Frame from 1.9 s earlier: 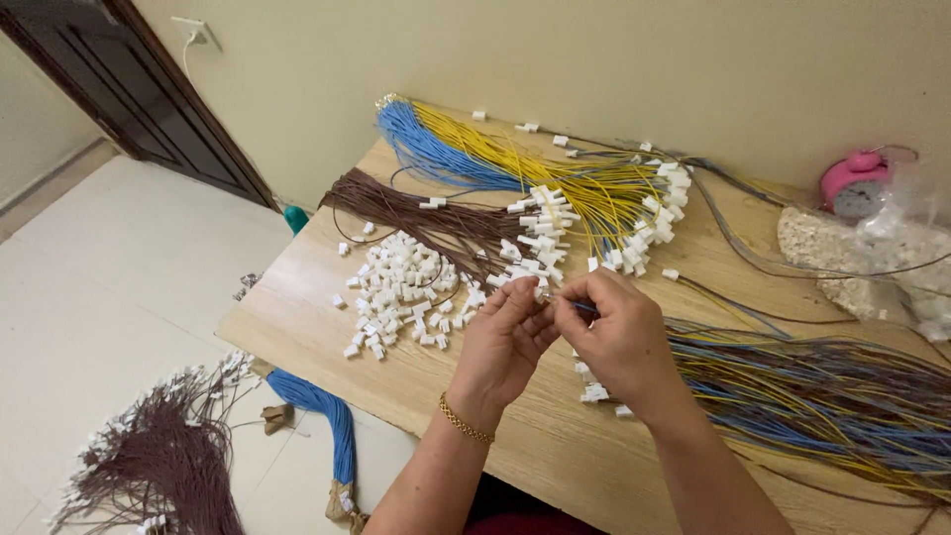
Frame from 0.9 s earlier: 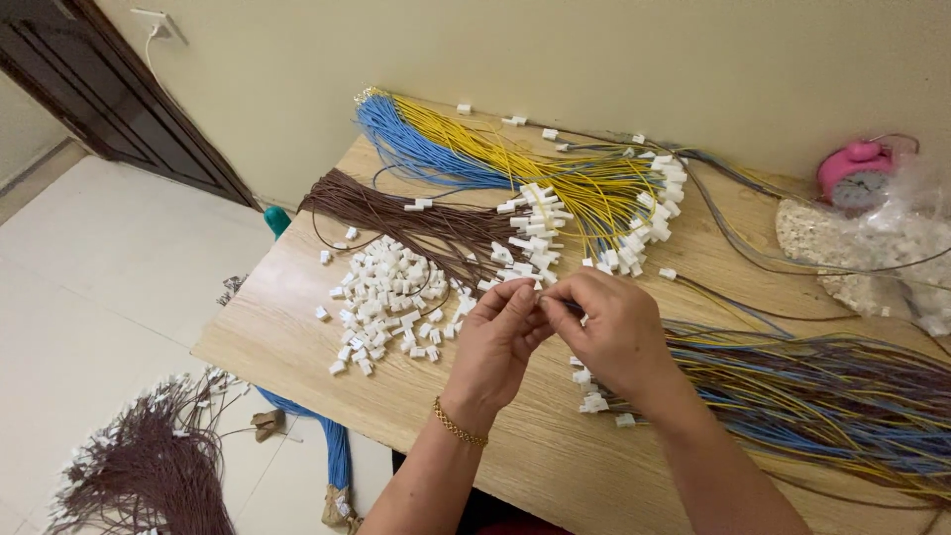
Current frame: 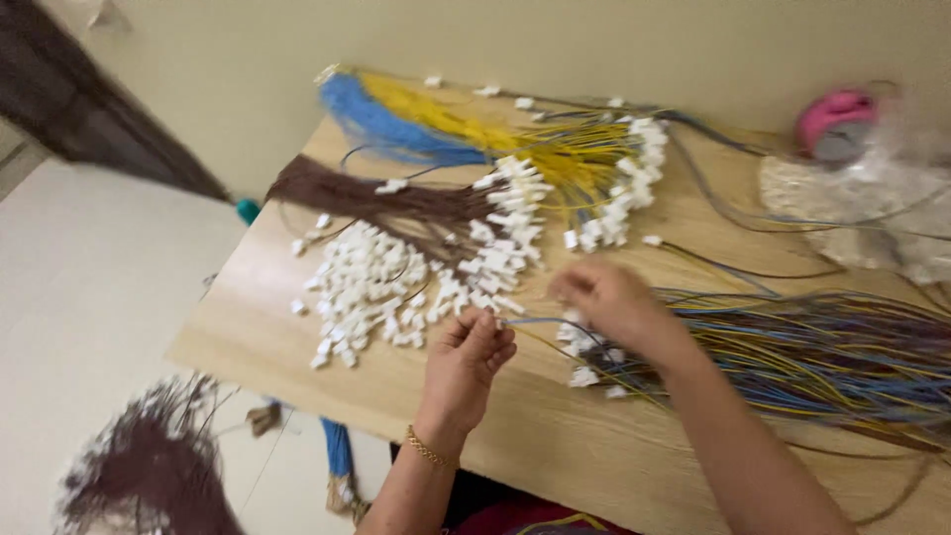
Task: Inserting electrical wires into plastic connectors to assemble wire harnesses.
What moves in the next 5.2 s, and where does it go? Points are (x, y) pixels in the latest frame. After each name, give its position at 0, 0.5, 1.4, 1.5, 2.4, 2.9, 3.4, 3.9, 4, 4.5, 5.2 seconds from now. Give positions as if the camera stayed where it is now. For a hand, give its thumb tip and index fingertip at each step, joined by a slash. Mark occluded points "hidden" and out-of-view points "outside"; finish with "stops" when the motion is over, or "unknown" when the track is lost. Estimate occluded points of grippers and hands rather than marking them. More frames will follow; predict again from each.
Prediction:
small white plastic connector: (498, 322) (488, 361) (490, 296) (499, 286) (540, 267) (533, 274) (527, 282) (544, 281) (545, 282) (547, 283) (555, 286)
blue and yellow wire pair: (547, 321) (539, 367) (540, 313) (564, 314) (598, 317) (584, 306) (567, 293) (593, 303) stops
brown wire with white connector: hidden hidden (438, 233) (442, 230) (582, 270) (417, 251) (616, 303) (722, 281) stops
left hand: (484, 320)/(488, 320) (473, 356)/(477, 352) (478, 292)/(481, 282) (487, 281)/(493, 274) (533, 253)/(542, 258) (571, 305)/(572, 310) (509, 275)/(521, 271) (521, 273)/(531, 272) (523, 273)/(531, 271) (525, 275)/(537, 273) (537, 280)/(542, 273)
right hand: (555, 291)/(559, 291) (500, 255)/(512, 244) (515, 252)/(517, 244) (530, 245)/(536, 235) (873, 283)/(874, 256) (416, 258)/(422, 249) (583, 298)/(587, 284) (570, 300)/(581, 292) stops

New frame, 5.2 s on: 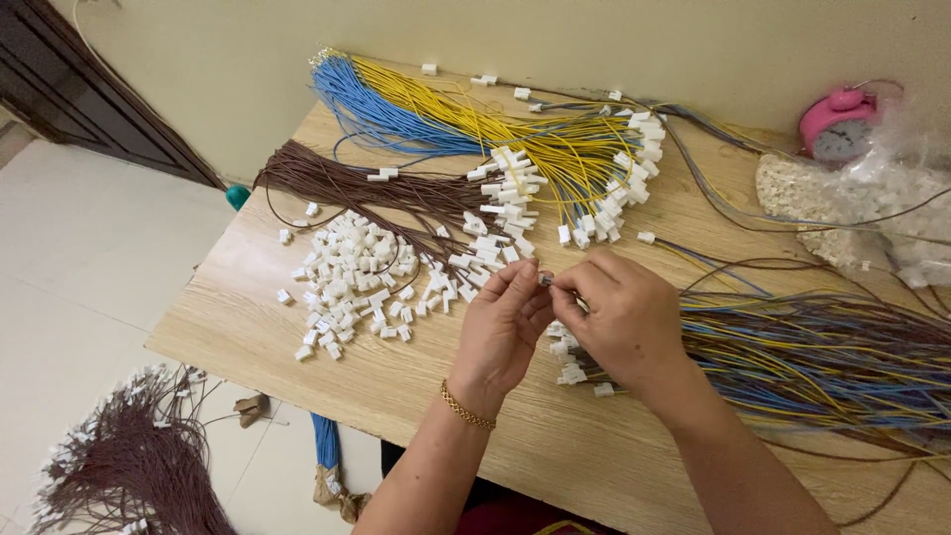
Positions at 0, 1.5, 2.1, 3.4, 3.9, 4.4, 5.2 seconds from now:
small white plastic connector: (544, 278) (545, 259) (570, 277) (539, 288) (580, 290) hidden hidden
blue and yellow wire pair: (580, 300) (861, 301) (913, 305) (876, 330) (864, 332) hidden hidden
brown wire with white connector: (713, 272) (862, 296) (918, 300) (882, 325) (866, 327) hidden hidden
left hand: (525, 272)/(531, 264) (531, 254)/(537, 251) (557, 279)/(551, 275) (536, 288)/(534, 284) (576, 305)/(570, 299) (540, 330)/(538, 319) (515, 338)/(516, 328)

